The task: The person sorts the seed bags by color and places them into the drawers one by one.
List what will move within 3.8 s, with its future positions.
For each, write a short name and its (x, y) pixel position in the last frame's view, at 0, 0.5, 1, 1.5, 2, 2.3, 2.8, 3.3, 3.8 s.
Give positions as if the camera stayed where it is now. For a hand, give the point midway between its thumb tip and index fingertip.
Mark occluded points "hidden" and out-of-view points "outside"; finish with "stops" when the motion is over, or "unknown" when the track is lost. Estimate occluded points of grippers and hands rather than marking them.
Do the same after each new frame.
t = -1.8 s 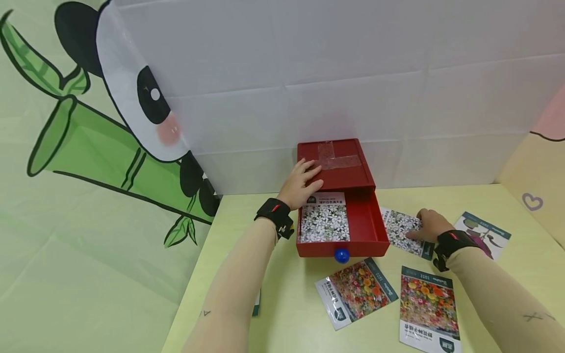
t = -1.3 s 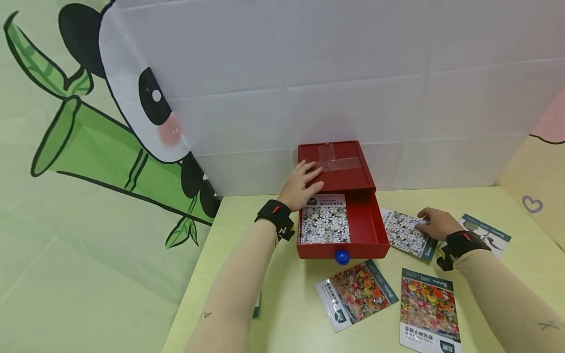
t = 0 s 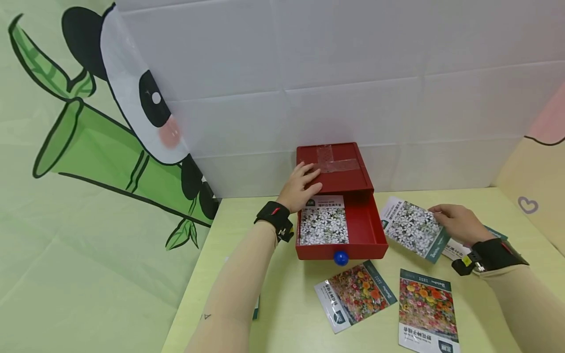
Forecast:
white flower seed packet: (415, 228) (420, 209) (424, 195) (424, 189) (401, 205) (379, 217) (348, 224) (336, 222) (328, 218)
right hand: (421, 211) (433, 194) (441, 181) (439, 178) (420, 199) (397, 207) (363, 216) (348, 215) (339, 210)

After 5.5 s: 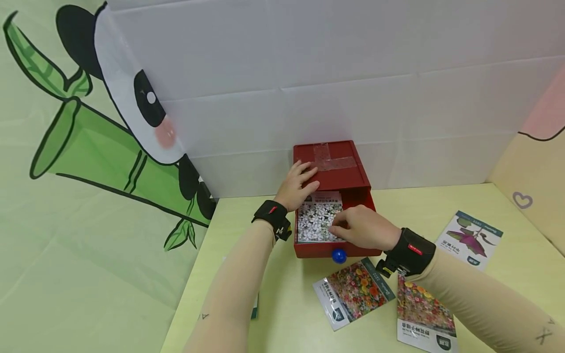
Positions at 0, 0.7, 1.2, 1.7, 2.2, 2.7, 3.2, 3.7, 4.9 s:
white flower seed packet: (320, 220) (334, 202) stops
red drawer with blue knob: (339, 233) (339, 233) (339, 233) (339, 233) (339, 228) (340, 226) (337, 214) (336, 208) (334, 195)
right hand: (321, 230) (330, 217) (348, 222) (348, 240) (349, 240) (350, 224) (347, 202) (348, 197) (345, 182)

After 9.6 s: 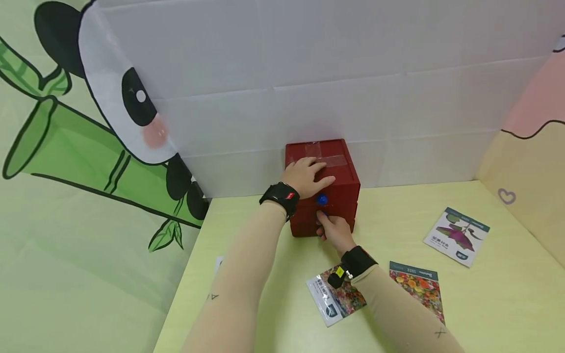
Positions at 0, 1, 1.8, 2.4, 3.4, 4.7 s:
red drawer with blue knob: (323, 214) (322, 220) (322, 228) (320, 245) (322, 249) (321, 251)
right hand: (309, 219) (309, 228) (309, 244) (304, 271) (309, 285) (309, 289)

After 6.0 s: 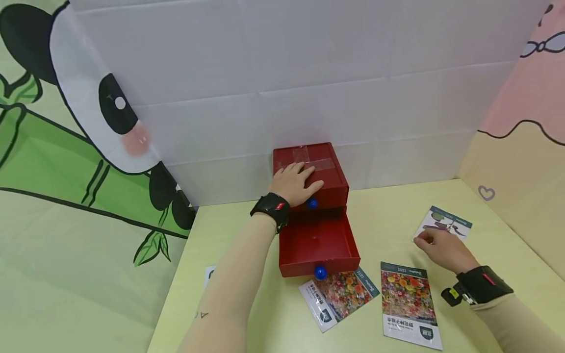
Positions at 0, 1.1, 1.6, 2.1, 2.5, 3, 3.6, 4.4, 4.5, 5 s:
purple leaf seed packet: (445, 227) (435, 228) (409, 224) (383, 224) (376, 225) (380, 231) (384, 232) stops

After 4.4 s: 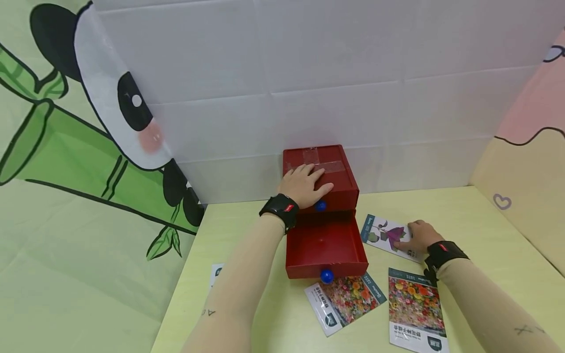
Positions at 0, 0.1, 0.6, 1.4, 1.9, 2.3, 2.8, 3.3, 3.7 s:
purple leaf seed packet: (392, 237) (392, 237) (392, 241) (394, 241) (401, 235) (406, 229) (408, 229) (388, 228) (368, 215)
right hand: (392, 236) (393, 237) (393, 240) (402, 228) (411, 221) (420, 216) (428, 217) (405, 214) (383, 199)

